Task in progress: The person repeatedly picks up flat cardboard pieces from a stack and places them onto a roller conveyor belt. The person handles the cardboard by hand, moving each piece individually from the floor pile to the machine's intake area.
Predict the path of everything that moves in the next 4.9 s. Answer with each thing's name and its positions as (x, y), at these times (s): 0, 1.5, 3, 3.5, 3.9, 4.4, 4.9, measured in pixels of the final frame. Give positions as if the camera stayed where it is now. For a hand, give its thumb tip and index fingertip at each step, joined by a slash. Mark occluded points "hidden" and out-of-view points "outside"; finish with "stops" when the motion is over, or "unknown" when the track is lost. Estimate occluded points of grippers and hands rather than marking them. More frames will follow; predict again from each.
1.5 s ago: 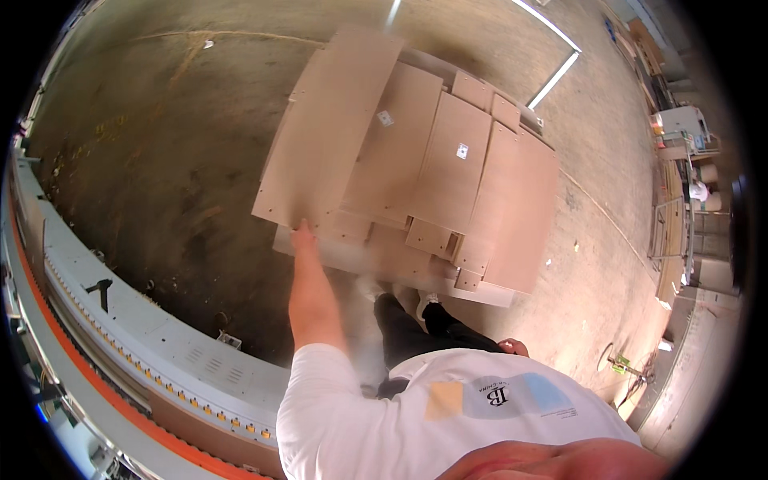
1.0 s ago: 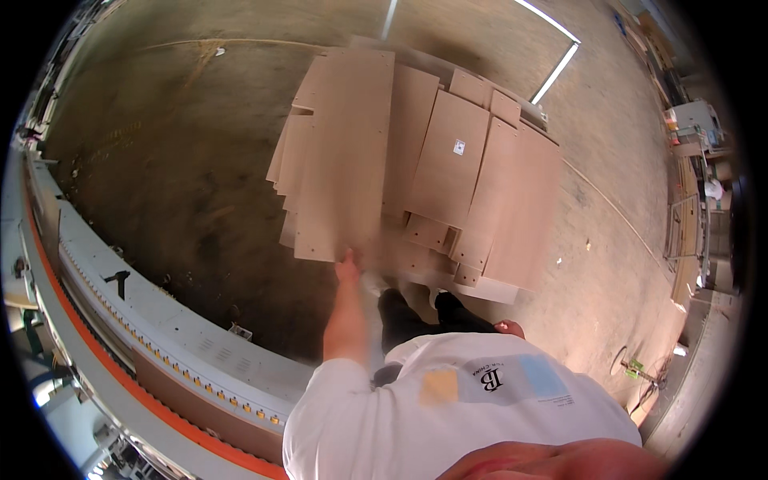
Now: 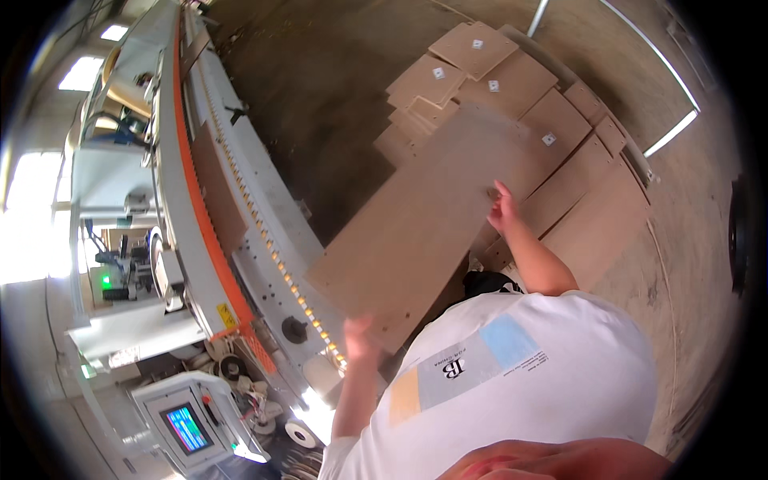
long brown panel with drilled holes: (414, 226) (332, 416) (298, 360) (273, 318) (273, 318) (273, 318) hidden
wide brown panel with drilled holes: (596, 226) (596, 226) (596, 226) (596, 226) (596, 226) (573, 248) (580, 265)
left hand: (367, 317)/(367, 297) (420, 454)/(404, 462) (368, 411)/(349, 408) (419, 371)/(413, 360) (451, 380)/(449, 371) (463, 384)/(462, 378) (485, 353)/(484, 348)
right hand: (494, 182)/(485, 185) (332, 374)/(336, 368) (516, 328)/(519, 327) (521, 331)/(522, 332) (533, 320)/(532, 322) (562, 303)/(556, 312) (555, 324)/(540, 328)

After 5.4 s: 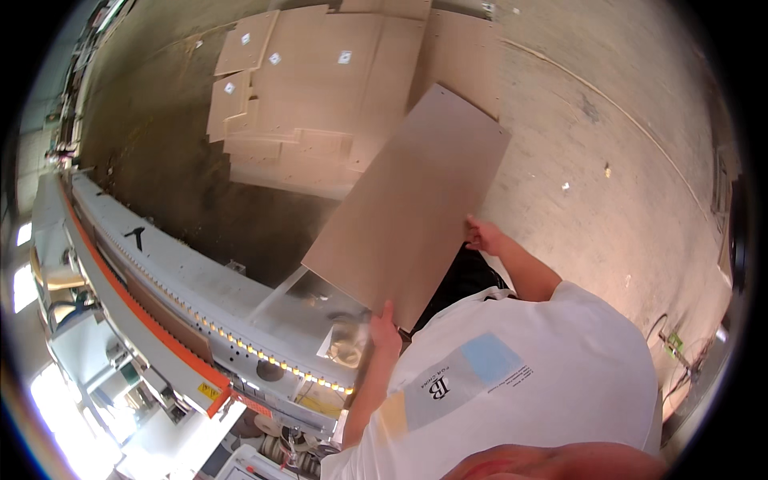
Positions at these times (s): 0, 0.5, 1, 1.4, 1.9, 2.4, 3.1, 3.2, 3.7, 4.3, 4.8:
wide brown panel with drilled holes: (408, 204) (389, 239) (333, 312) (335, 378) (338, 400) (331, 398) (296, 383) (278, 377) (278, 377) hidden hidden
left hand: (394, 305)/(388, 300) (367, 330)/(377, 336) (382, 395)/(389, 385) (429, 408)/(428, 398) (425, 415)/(423, 402) (418, 414)/(416, 402) (393, 387)/(393, 378) (420, 367)/(415, 360) (445, 348)/(449, 346) (451, 215)/(450, 211) (440, 211)/(438, 206)
right hand: (469, 216)/(464, 225) (470, 197)/(465, 204) (372, 241)/(379, 246) (329, 338)/(335, 332) (321, 375)/(321, 364) (315, 376)/(312, 369) (400, 310)/(407, 292) (407, 301)/(417, 286) (394, 236)/(402, 227) (389, 159)/(379, 138) (385, 160)/(374, 141)

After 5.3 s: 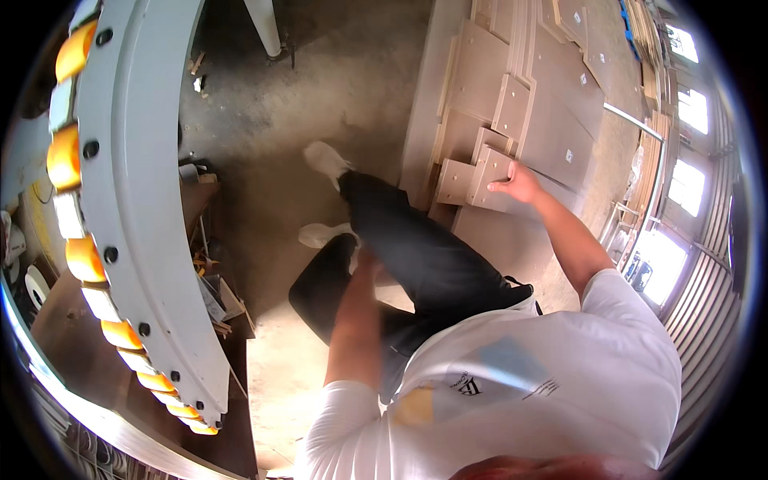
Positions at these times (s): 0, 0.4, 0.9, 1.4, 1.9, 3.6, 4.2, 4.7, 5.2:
narrow grooved brown panel with label: (524, 194) (524, 194) (524, 194) (489, 171) (516, 149) (92, 417) hidden hidden hidden
left hand: (391, 242)/(386, 228) (358, 243)/(351, 229) (327, 247)/(309, 235) (315, 234)/(294, 229) (310, 236)/(301, 229) (141, 418)/(102, 421) unknown
right hand: (491, 188)/(514, 177) (470, 183)/(497, 172) (488, 204)/(501, 176) (520, 224)/(529, 197) (564, 186)/(567, 178) (491, 196)/(492, 179) (486, 203)/(494, 162) (489, 201)/(495, 164) (493, 190)/(494, 158)

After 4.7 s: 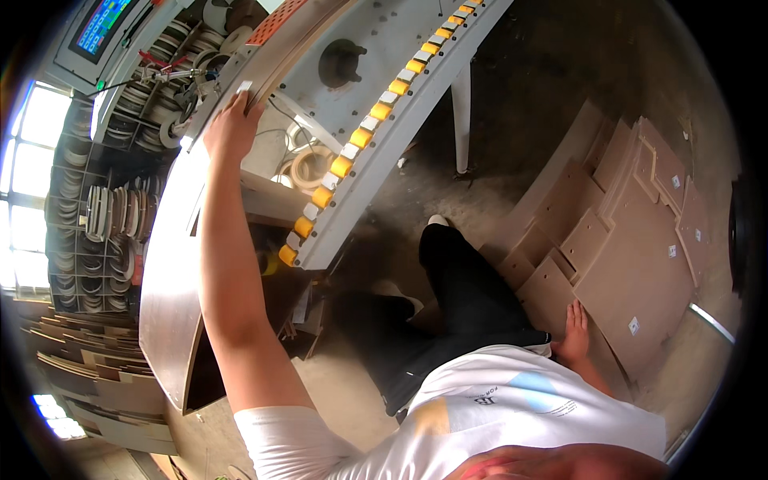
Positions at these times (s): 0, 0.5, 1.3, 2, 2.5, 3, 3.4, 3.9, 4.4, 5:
narrow grooved brown panel with label: (262, 72) (219, 143) hidden hidden hidden hidden hidden hidden hidden hidden
narrow grooved brown panel with label: (568, 319) (568, 319) (568, 319) (568, 319) (568, 319) (568, 319) (590, 290) (596, 281) (553, 241) (330, 264)
left hand: (260, 104)/(244, 91) (252, 234)/(254, 232) (309, 206)/(285, 205) (312, 228)/(290, 222) (358, 290)/(343, 280) (359, 286)/(346, 276) (358, 284)/(346, 276) (363, 286)/(353, 278) (518, 360)/(531, 316) (419, 328)/(427, 320)
right hand: (555, 340)/(571, 306) (562, 332)/(572, 301) (579, 315)/(583, 299) (572, 317)/(575, 298) (573, 315)/(576, 294) (572, 318)/(575, 300) (600, 311)/(609, 304) (618, 286)/(629, 285) (600, 237)/(604, 246) (446, 390)/(441, 370)

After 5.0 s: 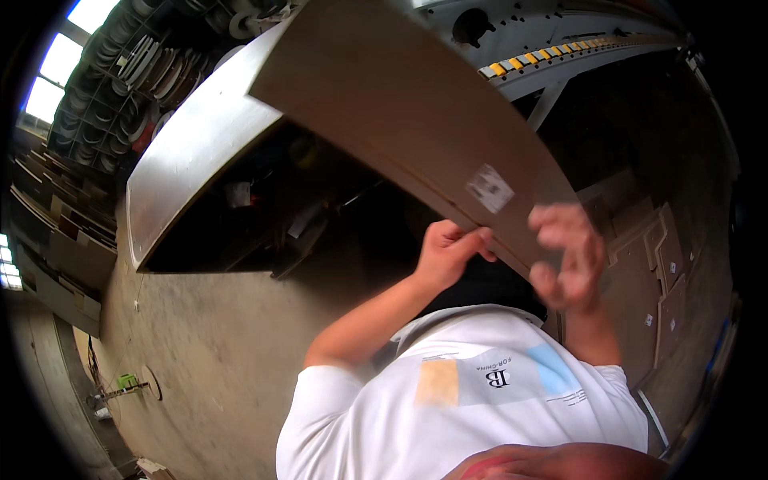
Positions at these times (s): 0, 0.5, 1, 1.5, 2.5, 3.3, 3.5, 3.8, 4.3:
narrow grooved brown panel with label: (438, 138) (378, 106) (329, 52) (333, 31) outside (432, 1) hidden hidden hidden
short slim grooved brown panel with label: hidden hidden hidden hidden (566, 307) (545, 295) (565, 265) (640, 231) (616, 197)
left hand: (483, 233)/(492, 229) (292, 154)/(303, 156) (306, 98)/(297, 91) (345, 43)/(338, 31) (444, 9)/outside (470, 262)/(475, 255) (476, 272)/(481, 263) (525, 271)/(537, 245) (482, 237)/(499, 171)
right hand: (530, 267)/(543, 232) (491, 308)/(488, 291) (481, 279)/(481, 269) (480, 257)/(484, 257) (506, 256)/(506, 255) (531, 331)/(552, 313) (549, 303)/(572, 292) (612, 261)/(627, 233) (543, 255)/(564, 204)

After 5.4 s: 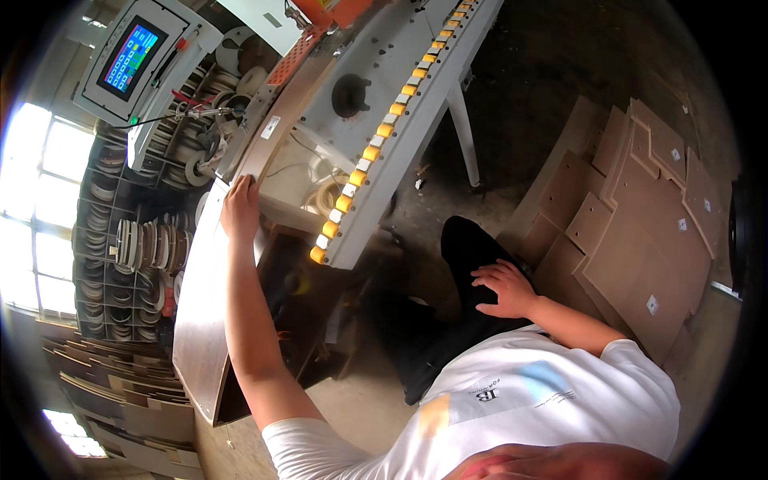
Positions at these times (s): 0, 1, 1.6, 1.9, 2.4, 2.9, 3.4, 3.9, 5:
short slim grooved brown panel with label: (274, 124) (277, 110) (281, 107) (282, 106) (296, 85) (327, 81) (342, 68) hidden hidden
rectangular brown panel with white label: (636, 284) (636, 284) (636, 284) (636, 284) (636, 284) (636, 284) (639, 283) (614, 266) (296, 216)
left hand: (254, 184)/(247, 176) (255, 166)/(249, 165) (255, 164)/(249, 162) (255, 164)/(249, 163) (268, 138)/(262, 138) (332, 110)/(324, 94) (452, 269)/(461, 253) (458, 304)/(464, 289) (294, 300)/(272, 274)
right hand: (483, 307)/(479, 285) (483, 290)/(481, 278) (481, 284)/(481, 278) (480, 283)/(481, 277) (483, 280)/(485, 275) (559, 285)/(556, 284) (635, 317)/(627, 316) (625, 304)/(620, 295) (330, 244)/(342, 254)

